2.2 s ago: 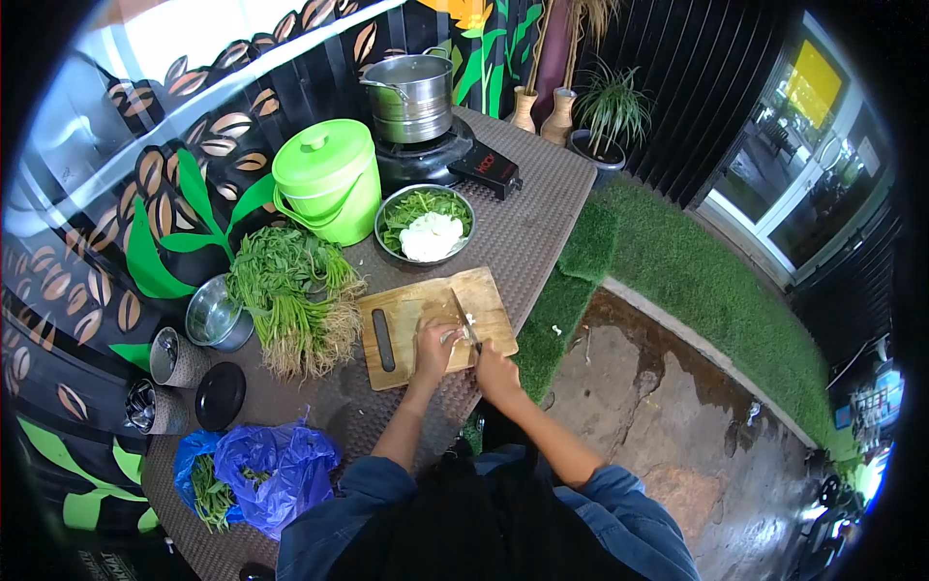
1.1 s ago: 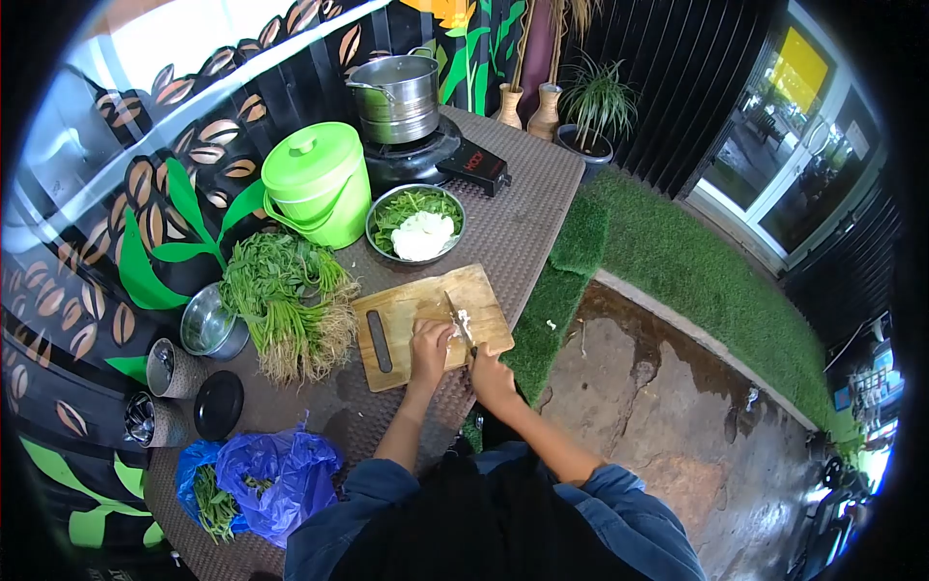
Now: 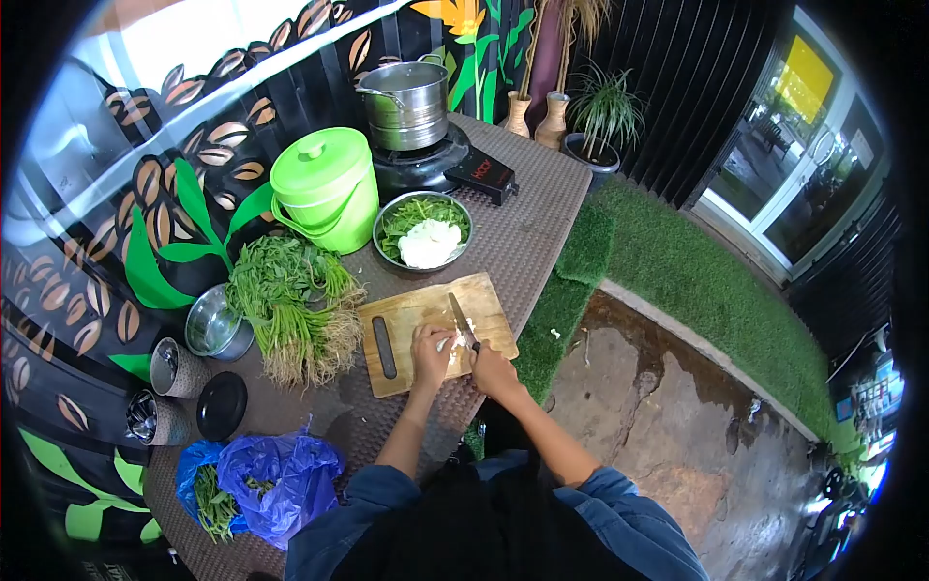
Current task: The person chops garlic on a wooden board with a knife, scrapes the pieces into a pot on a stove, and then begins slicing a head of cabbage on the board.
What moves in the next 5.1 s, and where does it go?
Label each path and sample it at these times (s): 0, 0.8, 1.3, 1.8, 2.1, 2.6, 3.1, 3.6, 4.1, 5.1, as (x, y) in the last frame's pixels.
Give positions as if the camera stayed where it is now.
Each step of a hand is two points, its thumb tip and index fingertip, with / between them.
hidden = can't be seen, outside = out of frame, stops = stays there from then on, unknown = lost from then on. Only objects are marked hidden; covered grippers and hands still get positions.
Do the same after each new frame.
left hand: (453, 335)/(451, 330) (455, 336)/(452, 330) (453, 337)/(452, 332) (454, 336)/(452, 332) (453, 336)/(451, 332) (439, 349)/(430, 327) (436, 353)/(436, 329) (440, 341)/(441, 328) (449, 338)/(447, 332) (444, 341)/(446, 335)

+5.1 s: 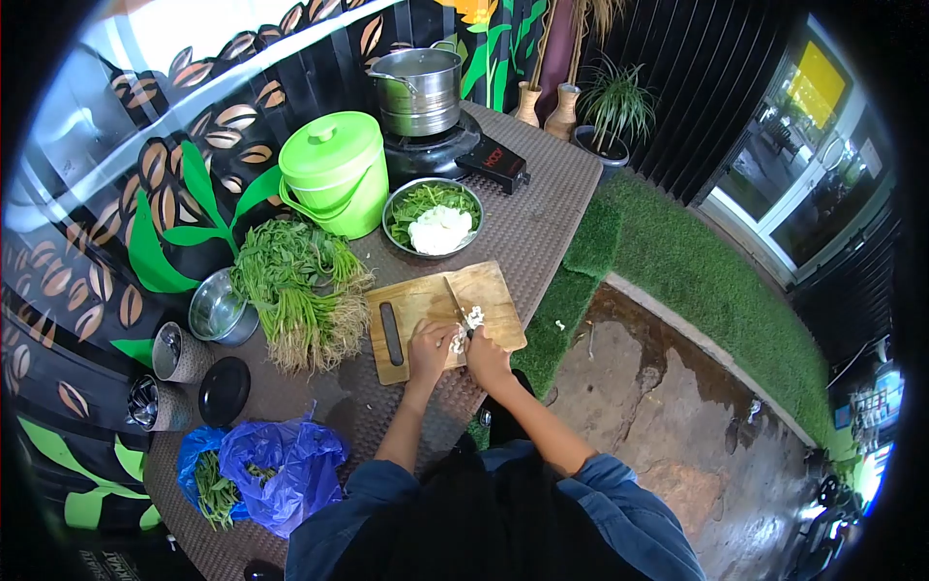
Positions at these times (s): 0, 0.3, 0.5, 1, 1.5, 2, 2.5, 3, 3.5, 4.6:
kitchen knife with black handle: (462, 311) (461, 323) (462, 313) (461, 317) (460, 325) (458, 325) (455, 325) (457, 327) (456, 330) (453, 321)
right hand: (464, 337)/(479, 337) (466, 350)/(481, 349) (469, 338)/(484, 336) (465, 343)/(481, 342) (465, 352)/(482, 349) (460, 350)/(478, 349) (460, 350)/(476, 347) (461, 356)/(479, 352) (461, 357)/(477, 357) (460, 348)/(476, 342)

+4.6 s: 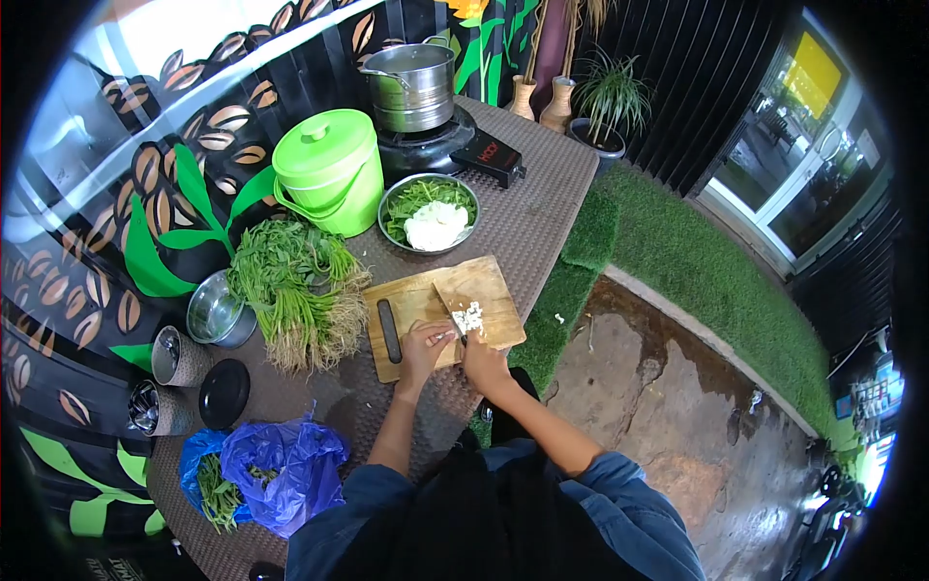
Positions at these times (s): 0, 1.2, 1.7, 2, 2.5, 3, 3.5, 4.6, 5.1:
left hand: (452, 333)/(451, 323) (445, 328)/(442, 320) (443, 325)/(441, 319) (443, 326)/(441, 319) (439, 324)/(439, 318) (442, 339)/(441, 323) (442, 335)/(440, 323) (443, 331)/(428, 325) (442, 330)/(428, 323)

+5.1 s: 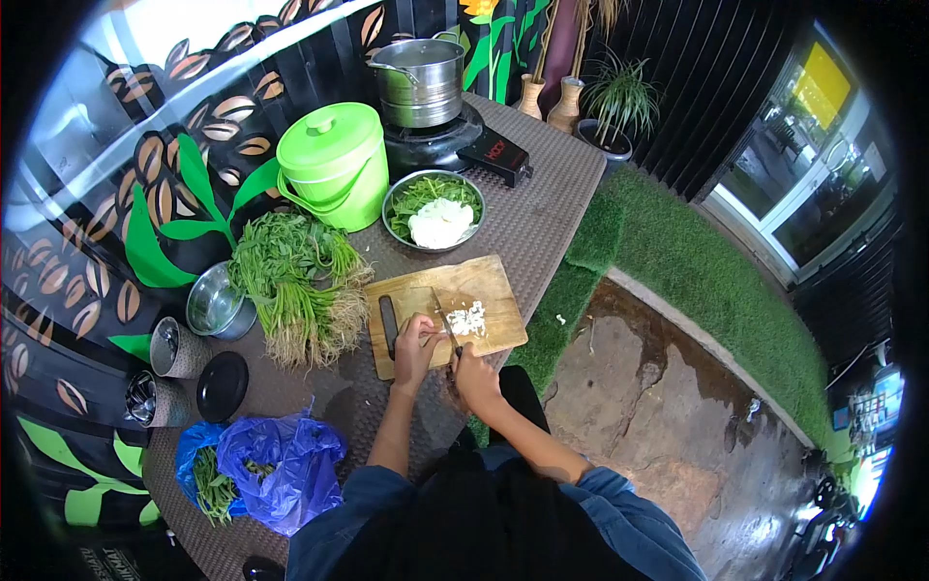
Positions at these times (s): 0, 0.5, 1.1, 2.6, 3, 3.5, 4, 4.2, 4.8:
kitchen knife with black handle: (447, 325) (443, 315) (444, 316) (439, 316) (438, 316) (441, 319) (437, 318) (438, 318) (490, 306)
right hand: (452, 355)/(469, 352) (452, 344)/(469, 344) (460, 345)/(471, 340) (449, 345)/(464, 341) (444, 344)/(463, 341) (448, 346)/(466, 344) (445, 347)/(461, 343) (445, 348)/(462, 343) (497, 333)/(511, 332)

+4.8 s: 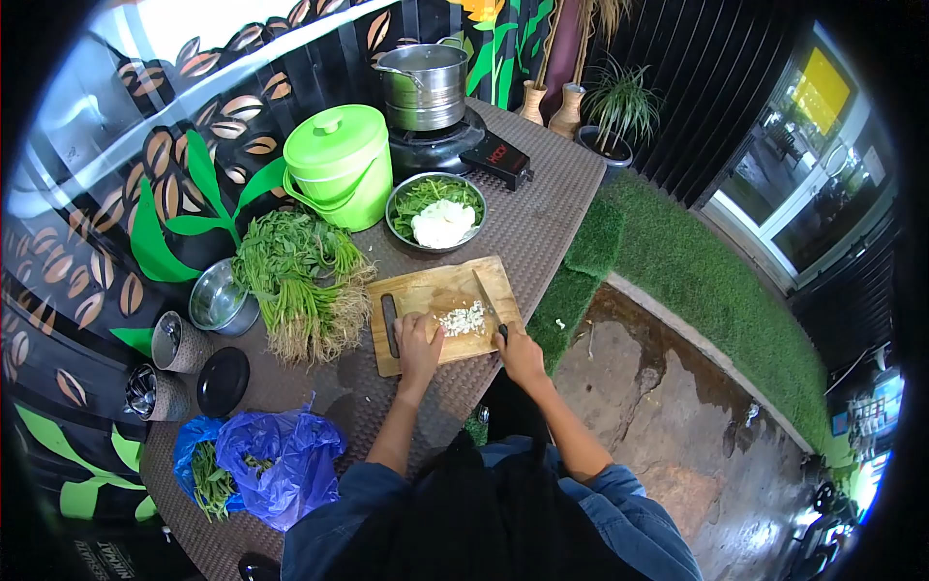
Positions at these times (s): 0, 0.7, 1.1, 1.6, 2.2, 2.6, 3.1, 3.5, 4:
kitchen knife with black handle: (491, 305) (465, 307) (464, 306) (461, 308) (461, 315) (456, 313) stops
left hand: (437, 321)/(428, 310) (453, 321)/(448, 315) (455, 326)/(451, 321) stops
right hand: (497, 331)/(511, 331) (472, 334)/(488, 332) (469, 334)/(484, 333) (465, 336)/(483, 333) (466, 344)/(483, 339) (460, 345)/(477, 342) stops

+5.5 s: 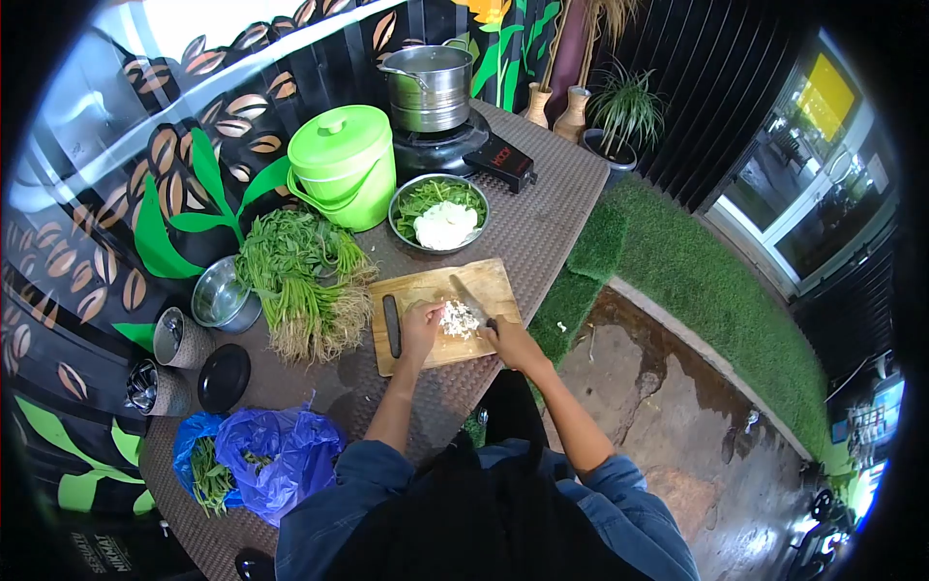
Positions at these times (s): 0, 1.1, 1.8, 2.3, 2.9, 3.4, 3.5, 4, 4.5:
kitchen knife with black handle: (475, 305) (455, 314) (456, 315) (455, 319) (482, 320) (471, 315) stops
left hand: (440, 306)/(441, 298) (449, 328)/(449, 321) (452, 330)/(450, 325) (454, 330)/(452, 324) (468, 311)/(466, 305) (461, 326)/(460, 321) stops
right hand: (485, 328)/(496, 323) (461, 342)/(478, 338) (462, 342)/(479, 337) (462, 348)/(479, 348) (486, 345)/(496, 346) (474, 343)/(490, 344) (475, 340)/(491, 341) stops

